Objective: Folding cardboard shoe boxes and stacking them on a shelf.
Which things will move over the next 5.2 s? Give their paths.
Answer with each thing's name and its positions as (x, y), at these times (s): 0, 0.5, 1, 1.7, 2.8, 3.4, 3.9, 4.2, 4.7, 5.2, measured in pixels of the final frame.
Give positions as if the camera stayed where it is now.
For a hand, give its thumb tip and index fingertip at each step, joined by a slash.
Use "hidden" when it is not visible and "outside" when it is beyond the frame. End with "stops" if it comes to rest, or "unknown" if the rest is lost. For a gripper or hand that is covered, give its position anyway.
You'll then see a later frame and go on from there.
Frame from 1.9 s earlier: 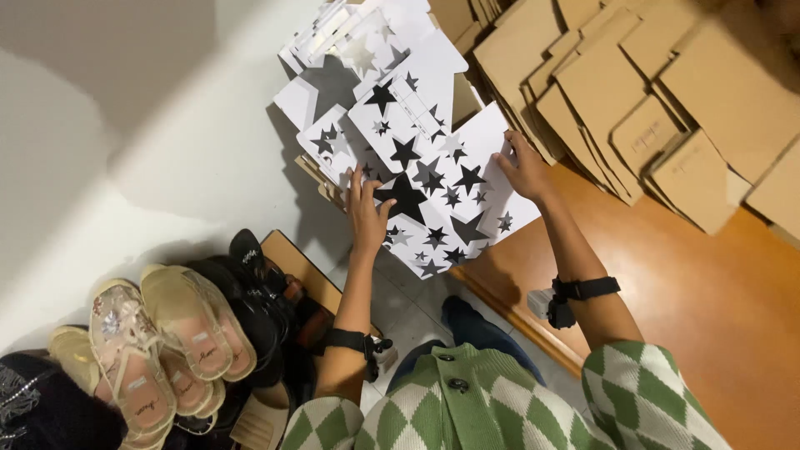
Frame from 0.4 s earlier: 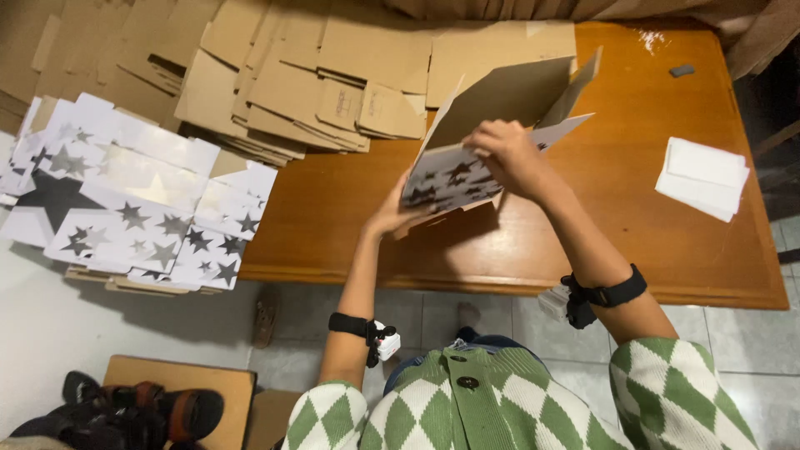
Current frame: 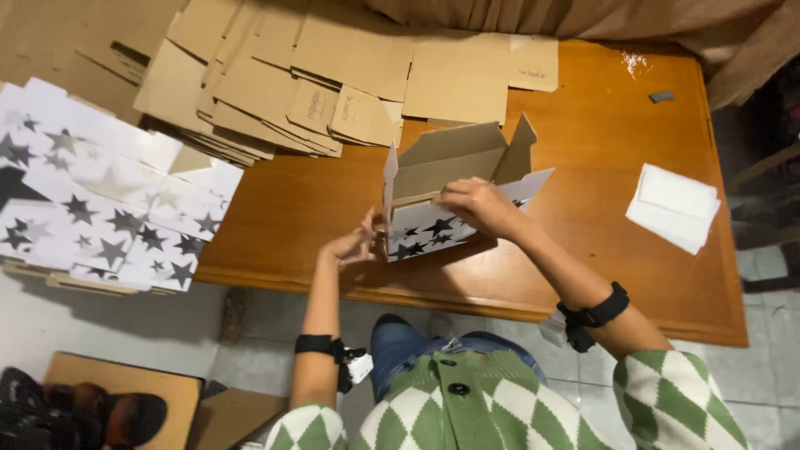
white star-patterned shoe box: (456, 194) (470, 182) (459, 171) (445, 186) (437, 204) (407, 204) (397, 204) (401, 200) (413, 204) (411, 199)
left hand: (370, 229)/(372, 211) (429, 217)/(389, 176) (438, 185)/(420, 151) (399, 174)/(382, 169) (386, 232)/(354, 203) (347, 231)/(344, 226) (344, 238)/(346, 234) (349, 236)/(351, 234) (369, 236)/(343, 215) (375, 229)/(345, 213)
right hand: (444, 210)/(436, 204) (452, 239)/(434, 236) (449, 229)/(430, 227) (487, 164)/(486, 153) (503, 167)/(486, 127) (454, 245)/(451, 222) (432, 216)/(436, 199) (432, 213)/(432, 196) (443, 201)/(443, 186) (441, 206)/(440, 194)

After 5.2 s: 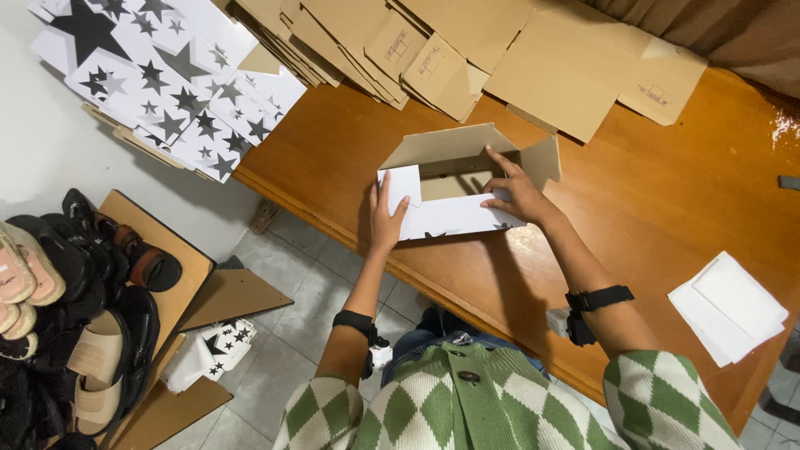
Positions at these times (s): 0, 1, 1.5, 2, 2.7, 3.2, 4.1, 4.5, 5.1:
white star-patterned shoe box: (456, 188) (461, 201) (449, 203) (448, 203) (454, 211) (453, 213) (454, 195) (454, 203) (445, 186)
left hand: (409, 200)/(388, 171) (437, 208)/(435, 185) (446, 214)/(436, 207) (442, 211)/(431, 197) (416, 203)/(386, 170) (419, 202)/(388, 180) (371, 192)/(379, 182) (391, 226)/(387, 191) (389, 231)/(395, 218)
right hand: (482, 207)/(486, 196) (532, 177)/(548, 156) (492, 222)/(481, 197) (504, 202)/(499, 186) (491, 201)/(510, 161) (485, 210)/(511, 170) (539, 178)/(513, 180) (502, 216)/(516, 169) (495, 233)/(492, 203)

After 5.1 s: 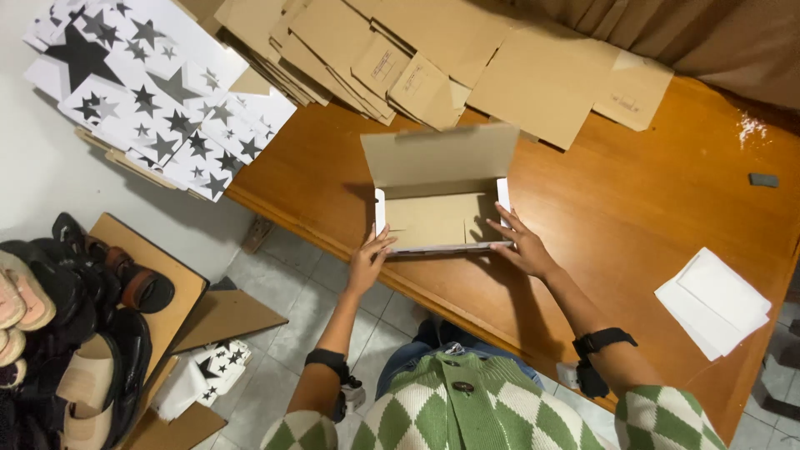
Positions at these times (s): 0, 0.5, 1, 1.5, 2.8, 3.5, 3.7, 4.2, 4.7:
white star-patterned shoe box: (442, 206) (447, 210) (450, 212) (445, 191) (448, 182) (451, 178) stops
left hand: (390, 251)/(395, 238) (391, 238)/(392, 229) (387, 234)/(381, 222) (409, 224)/(391, 188) (427, 223)/(420, 198) (437, 220)/(438, 187) (440, 217)/(438, 185) stops
right hand: (492, 251)/(488, 221) (498, 230)/(507, 193) (499, 175)/(497, 165) (479, 224)/(476, 196) (480, 218)/(471, 204) (467, 223)/(460, 210) (464, 220)/(456, 209) (457, 217)/(457, 211) (457, 217)/(454, 208)

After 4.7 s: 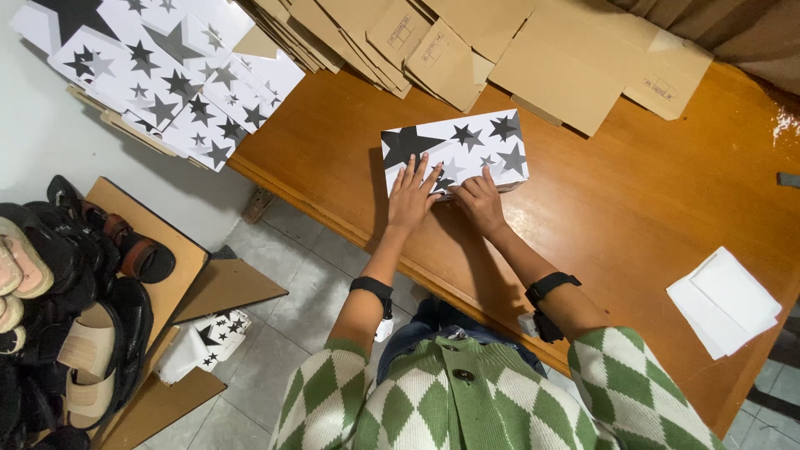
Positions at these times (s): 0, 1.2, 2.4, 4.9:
white star-patterned shoe box: (454, 155) (456, 159) (436, 154) hidden
left hand: (441, 196)/(441, 163) (440, 201)/(442, 169) (431, 244)/(394, 204) unknown
right hand: (455, 197)/(452, 189) (471, 196)/(466, 173) (489, 211)/(471, 152) unknown

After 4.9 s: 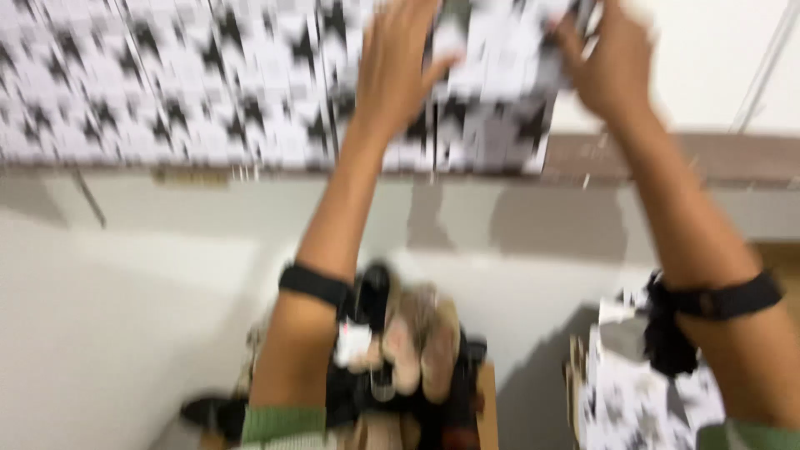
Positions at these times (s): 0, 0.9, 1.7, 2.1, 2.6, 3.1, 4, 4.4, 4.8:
white star-patterned shoe box: (650, 381) (650, 381) (650, 381) (650, 381) (614, 375) (609, 389) outside outside outside
right hand: (554, 29)/(578, 8) (537, 57)/outside unknown

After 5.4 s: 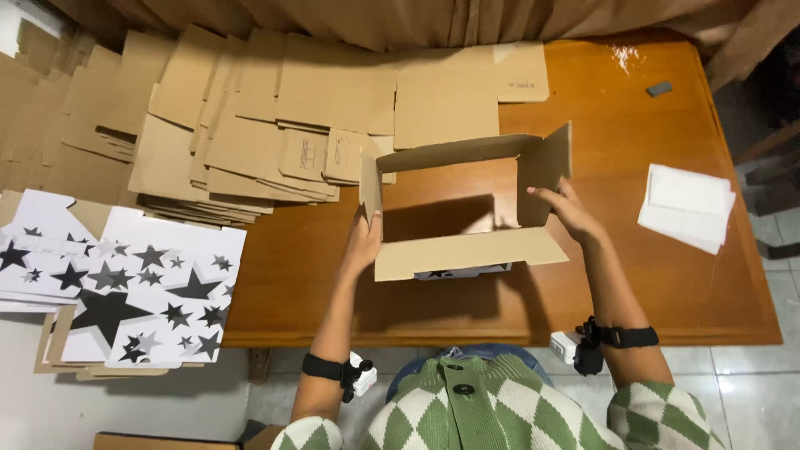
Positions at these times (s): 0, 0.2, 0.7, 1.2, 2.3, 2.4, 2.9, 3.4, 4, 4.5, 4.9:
white star-patterned shoe box: (462, 206) (484, 177) (478, 195) (479, 213) (473, 212) (472, 208) (484, 206) (500, 196) (501, 197) (498, 189) (498, 207)
left hand: (376, 213)/(375, 207) (384, 195)/(381, 189) (387, 224)/(390, 224) (395, 242)/(397, 240) (398, 247)/(399, 245) (400, 247)/(400, 247) (397, 245)/(402, 257) (402, 240)/(391, 210) (408, 245)/(417, 216) (412, 245)/(427, 217) (418, 249)/(431, 217)
right hand: (534, 192)/(534, 173) (542, 175)/(539, 161) (539, 201)/(530, 192) (534, 216)/(523, 195) (509, 259)/(496, 243) (509, 253)/(501, 241) (498, 241)/(501, 225) (505, 240)/(507, 230) (501, 235)/(501, 225) (494, 226)/(497, 214) (478, 216)/(487, 216)

